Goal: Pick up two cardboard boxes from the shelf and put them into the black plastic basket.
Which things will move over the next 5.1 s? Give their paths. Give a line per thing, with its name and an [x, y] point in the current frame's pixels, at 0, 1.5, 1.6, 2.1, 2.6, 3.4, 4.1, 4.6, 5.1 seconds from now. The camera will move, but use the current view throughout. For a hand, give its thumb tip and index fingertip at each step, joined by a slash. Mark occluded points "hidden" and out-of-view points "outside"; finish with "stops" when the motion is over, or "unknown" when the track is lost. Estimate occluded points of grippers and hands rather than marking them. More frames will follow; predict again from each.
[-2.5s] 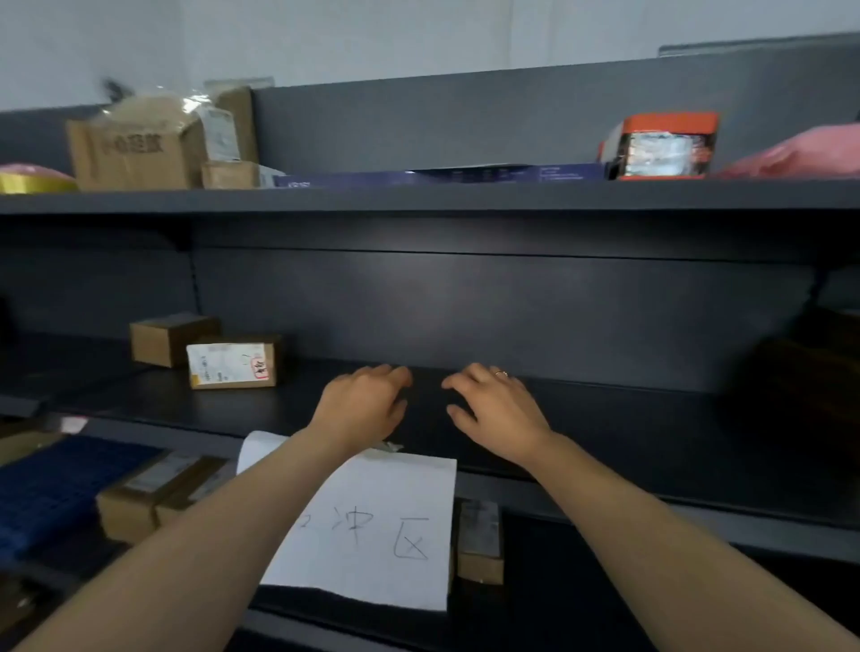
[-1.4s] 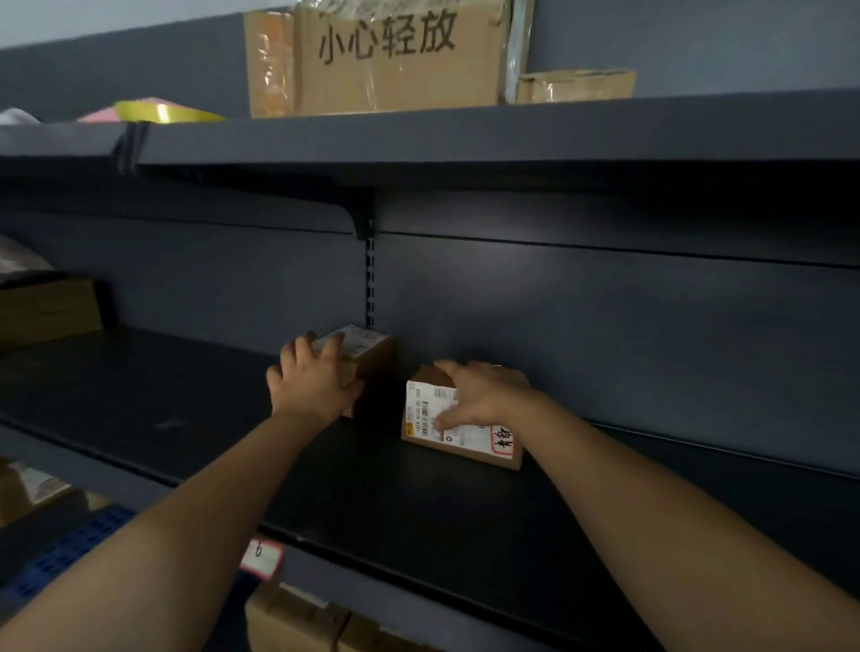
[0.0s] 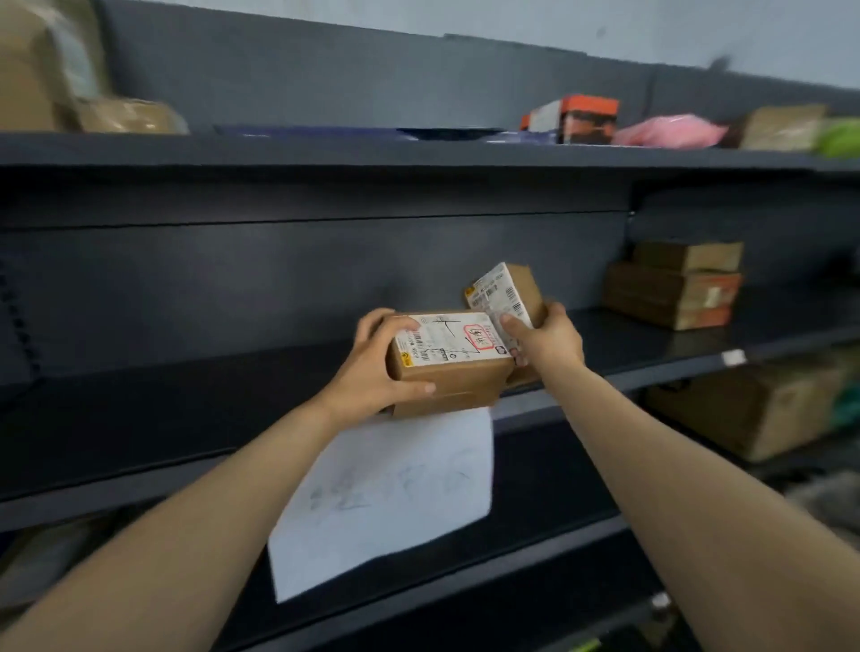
small cardboard box with white label: [450, 360] outside outside outside outside outside outside outside outside
narrow cardboard box with white label: [505, 304] outside outside outside outside outside outside stops
left hand: [433, 390]/[422, 328] outside outside outside outside outside outside outside outside
right hand: [503, 312]/[532, 306] outside outside outside outside outside outside outside outside

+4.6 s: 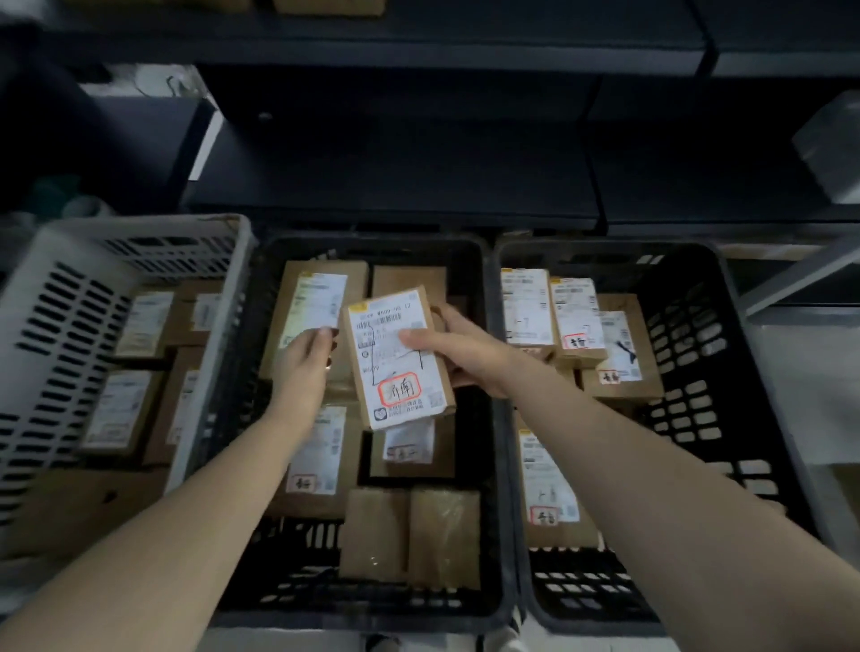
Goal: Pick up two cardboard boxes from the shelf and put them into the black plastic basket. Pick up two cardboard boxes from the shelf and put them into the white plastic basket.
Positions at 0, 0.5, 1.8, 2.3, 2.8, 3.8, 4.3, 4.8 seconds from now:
small cardboard box with white label: [396, 358] [296, 439] [294, 430] [275, 411] [86, 347] [69, 415] [48, 432] [48, 432]
left hand: [329, 328]/[346, 333] [269, 409]/[283, 390] [198, 462]/[191, 410] [182, 427]/[182, 381] [21, 392]/[34, 367] [23, 422]/[39, 396] outside unknown
right hand: [400, 337]/[412, 315] [300, 418]/[320, 419] [296, 423]/[313, 429] [258, 412]/[317, 397] [75, 351]/[142, 319] [85, 393]/[117, 381] outside unknown

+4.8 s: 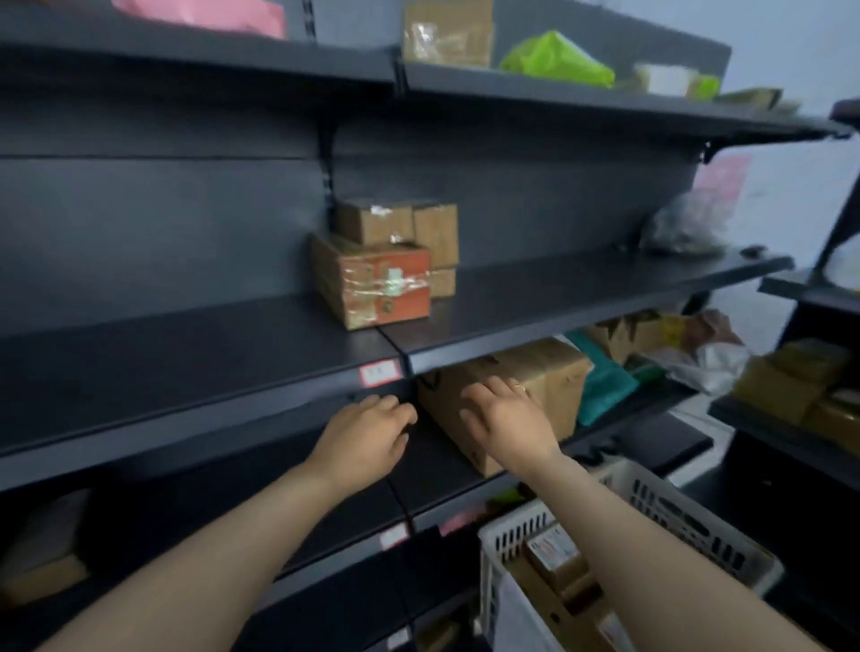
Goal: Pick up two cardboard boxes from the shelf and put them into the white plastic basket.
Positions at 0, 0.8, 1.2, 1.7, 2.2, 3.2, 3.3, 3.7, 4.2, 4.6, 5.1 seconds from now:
small flat cardboard box with white label: [375, 223] [375, 223] [374, 223] [386, 194] [427, 211] [588, 438] [581, 457] [584, 488] [599, 505] [694, 556] outside
brown cardboard box with small label: [435, 234] [435, 234] [431, 234] [429, 215] [492, 213] [665, 498] [655, 514] [619, 519] [626, 532] [598, 512] [598, 512]
left hand: [410, 424]/[418, 411] [362, 230]/[352, 195] [377, 188]/[354, 203] [396, 189]/[374, 162] [441, 211]/[412, 194] [595, 449]/[580, 419] [588, 460]/[574, 436] [588, 487]/[569, 467] [598, 497]/[584, 481] [687, 538]/[683, 531] outside
right hand: [463, 407]/[463, 391] [411, 227]/[432, 202] [446, 189]/[463, 214] [452, 187]/[443, 208] [503, 227]/[505, 201] [680, 478]/[683, 492] [670, 492]/[675, 507] [623, 504]/[629, 515] [625, 516]/[621, 531] [708, 548]/[713, 559] outside

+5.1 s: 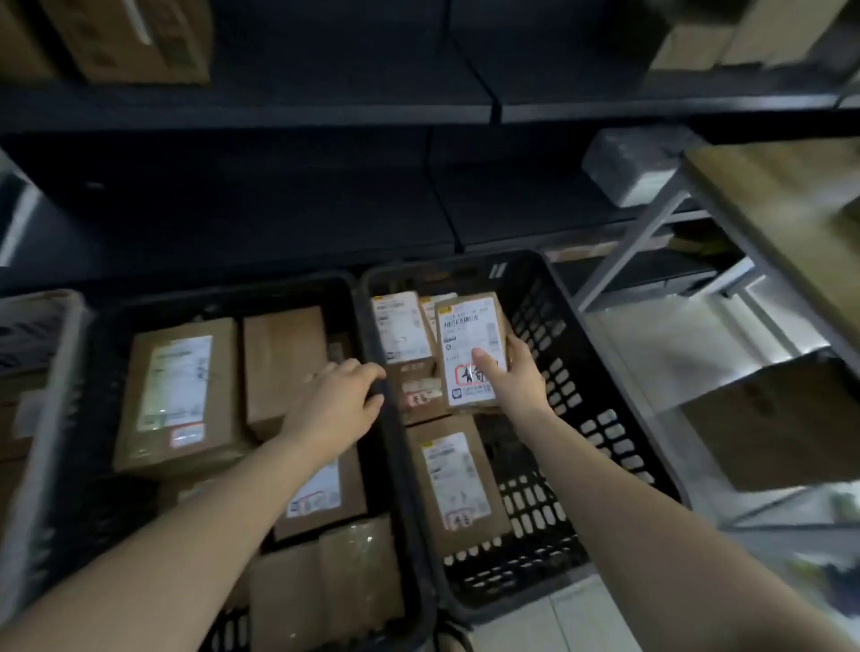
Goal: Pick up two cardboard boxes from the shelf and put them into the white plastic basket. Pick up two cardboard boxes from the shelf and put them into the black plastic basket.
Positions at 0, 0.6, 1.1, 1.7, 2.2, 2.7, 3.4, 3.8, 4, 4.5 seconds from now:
small flat cardboard box with white label: [472, 351] [529, 432] [512, 439] hidden hidden hidden hidden hidden hidden [522, 461]
left hand: [385, 382]/[388, 360] [474, 421]/[468, 410] [467, 426]/[461, 416] [144, 519]/[147, 479] unknown
right hand: [473, 349]/[502, 337] [524, 439]/[527, 433] [519, 443]/[518, 426] [327, 433]/[330, 384] unknown

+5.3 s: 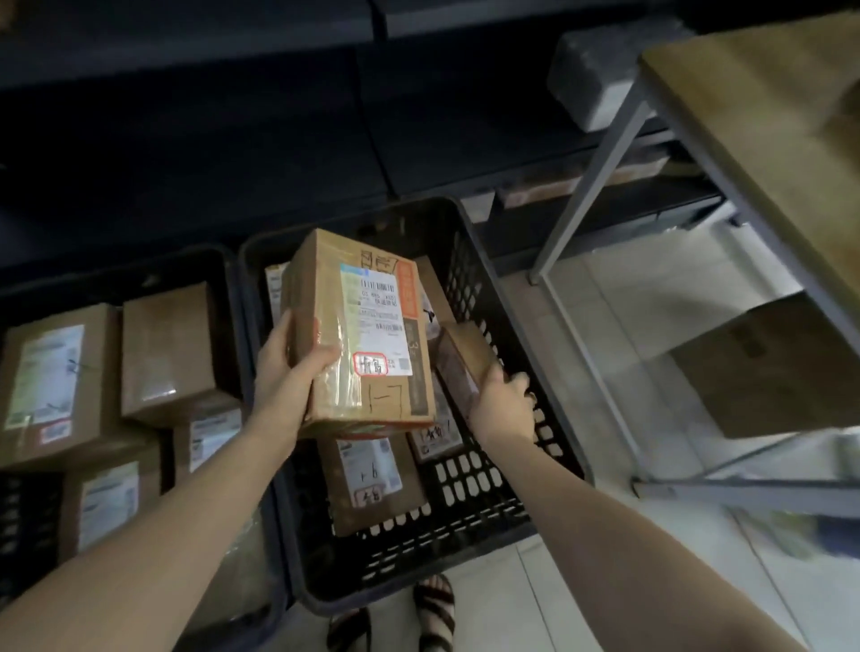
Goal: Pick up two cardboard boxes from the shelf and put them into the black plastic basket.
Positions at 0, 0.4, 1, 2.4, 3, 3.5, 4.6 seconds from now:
large orange and brown cardboard box: [360, 336] [370, 329] [357, 336] [379, 364] [433, 406] [362, 426] [449, 425]
slim cardboard box with white label: [466, 370] [463, 382] [456, 399] hidden hidden [453, 387] hidden
left hand: [340, 346]/[313, 305] [350, 344]/[311, 305] [326, 353]/[291, 312] [326, 382]/[300, 328] [376, 412]/[352, 371] [346, 397]/[329, 356] [413, 443]/[399, 394]
right hand: [481, 400]/[498, 363] [469, 429]/[487, 382] [439, 386]/[443, 385] [391, 341]/[397, 336] [440, 377]/[448, 353] [374, 399]/[387, 363] [458, 387]/[486, 358]

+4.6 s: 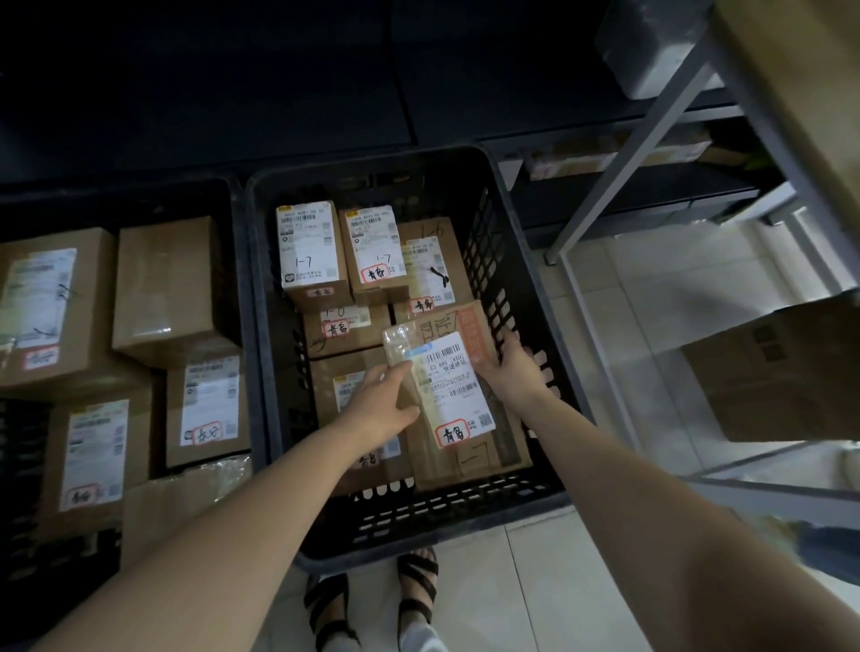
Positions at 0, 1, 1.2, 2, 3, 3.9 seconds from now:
large orange and brown cardboard box: [457, 394] [361, 375] [362, 375] [361, 376] [362, 371] [441, 389]
left hand: [419, 407]/[407, 355] [394, 354]/[388, 291] [416, 345]/[413, 298] [414, 344]/[407, 307] [414, 345]/[406, 307] [407, 375]/[367, 312]
right hand: [471, 355]/[502, 328] [461, 352]/[461, 360] [468, 376]/[484, 353] [478, 366]/[483, 332] [464, 420]/[471, 367] [459, 340]/[474, 336]

